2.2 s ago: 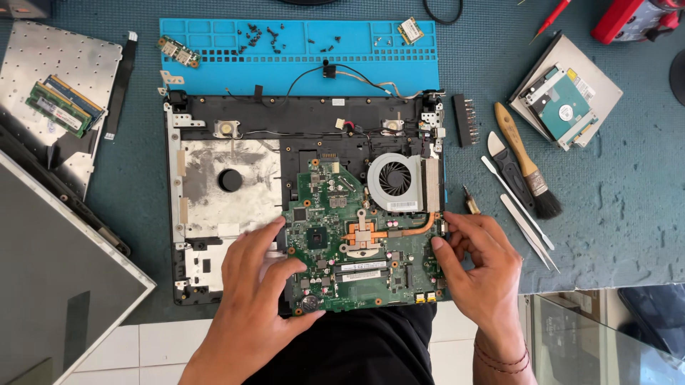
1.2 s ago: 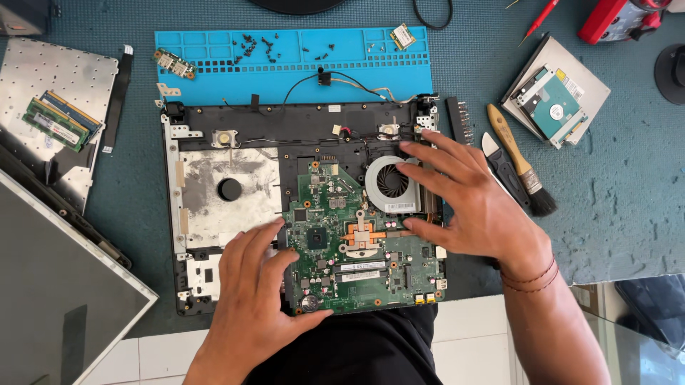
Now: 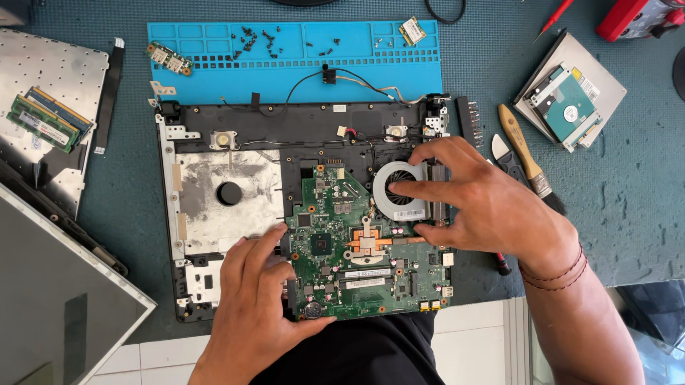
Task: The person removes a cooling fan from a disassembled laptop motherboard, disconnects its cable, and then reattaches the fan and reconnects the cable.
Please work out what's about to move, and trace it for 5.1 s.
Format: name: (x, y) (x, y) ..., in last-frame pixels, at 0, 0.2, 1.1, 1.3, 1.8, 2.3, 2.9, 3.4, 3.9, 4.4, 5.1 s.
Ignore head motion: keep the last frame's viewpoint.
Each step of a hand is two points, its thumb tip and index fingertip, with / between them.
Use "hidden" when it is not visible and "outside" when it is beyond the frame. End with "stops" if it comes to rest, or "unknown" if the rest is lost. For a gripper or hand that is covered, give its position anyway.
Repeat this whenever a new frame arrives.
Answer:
silver laptop cooling fan: (401, 188) (401, 188) (396, 188) (401, 188) (402, 189) (405, 189) (400, 173) (396, 173) (394, 178) (400, 182) (374, 169)
left hand: (333, 323)/(291, 276) (334, 323)/(291, 276) (328, 323)/(292, 278) (328, 324)/(292, 277) (330, 321)/(291, 277) (331, 320)/(291, 280) (327, 313)/(281, 298) (327, 315)/(287, 283) (327, 317)/(288, 261) (394, 210)/(372, 148) (369, 144)/(369, 122)
right hand: (415, 225)/(395, 192) (417, 229)/(396, 185) (448, 186)/(442, 154) (437, 197)/(427, 154) (431, 191)/(431, 163) (435, 191)/(445, 162) (436, 176)/(447, 141) (428, 170)/(437, 144) (435, 169)/(437, 143) (443, 176)/(444, 147) (432, 175)/(439, 151)

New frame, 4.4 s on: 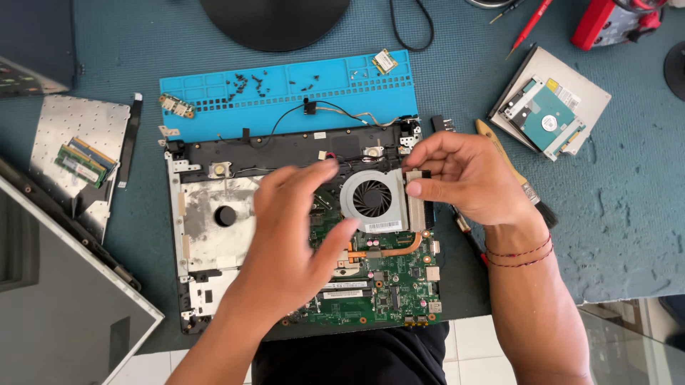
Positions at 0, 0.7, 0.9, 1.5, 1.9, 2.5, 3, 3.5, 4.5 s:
silver laptop cooling fan: (372, 199) (332, 189) (328, 191) (326, 210) (345, 210) (341, 197) (343, 197) (356, 200) (376, 204)
left hand: (352, 223)/(332, 170) (321, 167)/(328, 148) (314, 168)/(320, 147) (309, 192)/(311, 172) (326, 193)/(325, 172) (323, 179)/(321, 159) (336, 176)/(338, 160) (350, 178)/(359, 161) (367, 185)/(372, 170)
right hand: (411, 191)/(411, 164) (404, 191)/(410, 168) (398, 186)/(406, 168) (399, 203)/(402, 172) (391, 241)/(410, 212) (404, 222)/(410, 178) (415, 198)/(411, 171) (413, 227)/(407, 180) (417, 237)/(413, 195)

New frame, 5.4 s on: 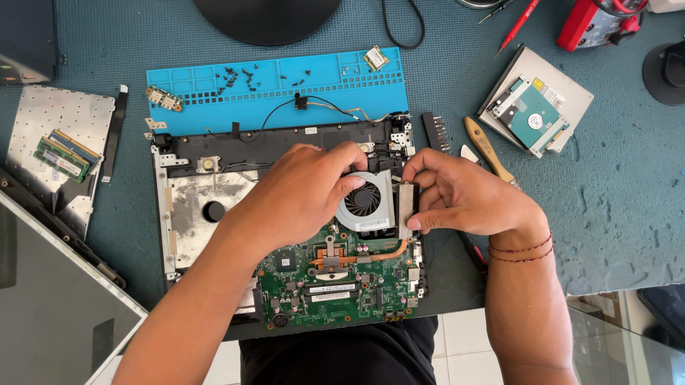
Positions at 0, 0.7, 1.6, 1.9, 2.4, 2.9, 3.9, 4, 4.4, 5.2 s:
silver laptop cooling fan: (363, 200) (361, 205) (365, 214) (366, 215) (366, 212) (365, 210) (362, 201) (363, 201) (363, 203) (362, 206)
left hand: (354, 183)/(359, 171) (358, 190)/(363, 177) (358, 195)/(360, 188) (358, 193)/(364, 186) (360, 195)/(366, 185) (360, 191)/(366, 184) (337, 230)/(353, 174) (337, 230)/(354, 178) (339, 229)/(355, 180) (339, 235)/(358, 180)
right hand: (410, 231)/(403, 190) (411, 235)/(405, 196) (407, 229)/(401, 193) (404, 228)/(399, 190) (405, 225)/(401, 188) (403, 222)/(394, 182) (396, 209)/(383, 169) (397, 209)/(385, 172) (394, 205)/(385, 171) (428, 210)/(413, 175)

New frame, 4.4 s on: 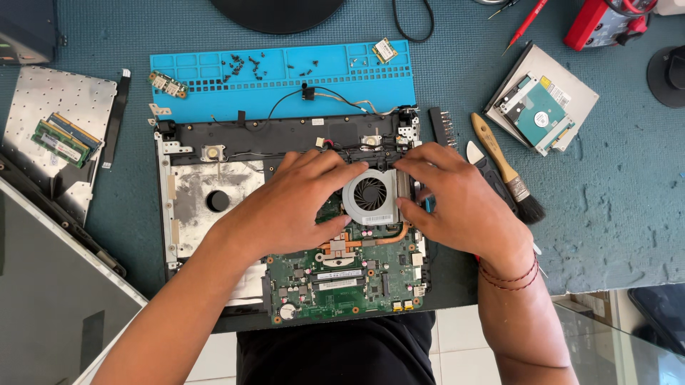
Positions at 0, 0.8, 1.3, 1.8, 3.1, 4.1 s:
silver laptop cooling fan: (370, 195) (370, 198) (363, 204) (365, 211) (366, 208) (363, 205)
green motherboard with copper heat pipe: (337, 247) (337, 253) (329, 257) (329, 265) (328, 264) (329, 259)
left hand: (345, 220)/(362, 172) (345, 226)/(366, 172) (338, 231)/(357, 176) (338, 238)/(356, 184) (338, 234)/(359, 182) (335, 226)/(358, 181)
right hand: (401, 198)/(393, 164) (435, 203)/(420, 168) (422, 229)/(412, 184) (419, 246)/(410, 158) (422, 224)/(400, 175) (408, 212)/(392, 170)

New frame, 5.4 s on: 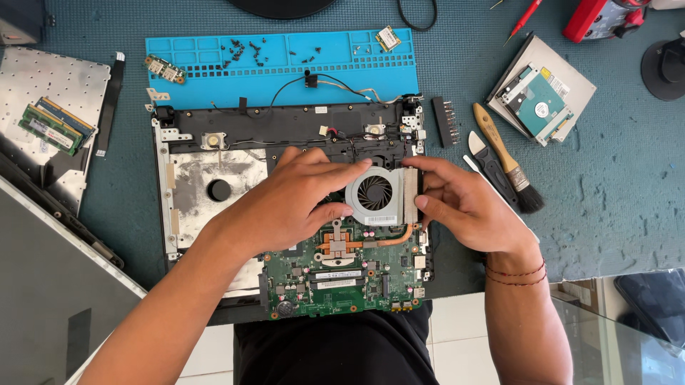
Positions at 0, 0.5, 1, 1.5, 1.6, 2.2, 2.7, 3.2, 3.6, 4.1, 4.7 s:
left hand: (349, 210)/(369, 164) (349, 212)/(366, 167) (350, 204)/(367, 169) (352, 203)/(362, 172) (354, 204)/(362, 173) (356, 207)/(360, 172) (341, 199)/(341, 157) (266, 261)/(248, 227) (266, 282)/(242, 247) (267, 287)/(258, 258) (272, 291)/(265, 259)
right hand: (418, 200)/(401, 161) (417, 201)/(401, 162) (419, 202)/(403, 168) (419, 199)/(402, 164) (419, 198)/(402, 163) (411, 188)/(401, 162) (406, 186)/(404, 161) (404, 189)/(400, 167) (424, 194)/(437, 163) (396, 239)/(381, 182) (399, 234)/(379, 178)

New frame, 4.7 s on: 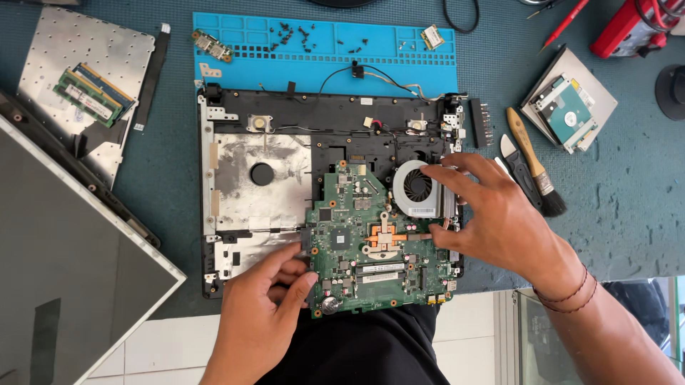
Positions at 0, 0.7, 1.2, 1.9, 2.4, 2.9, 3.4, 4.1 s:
silver laptop cooling fan: (417, 186) (420, 157) stops
green motherboard with copper heat pipe: (384, 238) (388, 210) (393, 210) (393, 212) (395, 212) (391, 211) (392, 212) (397, 206)
left hand: (312, 277)/(301, 246) (321, 245)/(308, 215) (323, 241)/(313, 218) (325, 239)/(310, 207) (328, 215)/(310, 183) (331, 207)/(316, 178) (391, 156)/(392, 145) (410, 192)/(429, 150)
right hand: (438, 227)/(426, 171) (444, 196)/(428, 141) (449, 197)/(435, 143) (450, 198)/(441, 153) (449, 199)/(439, 152) (447, 201)/(437, 158) (501, 139)/(500, 110) (473, 163)/(475, 125)

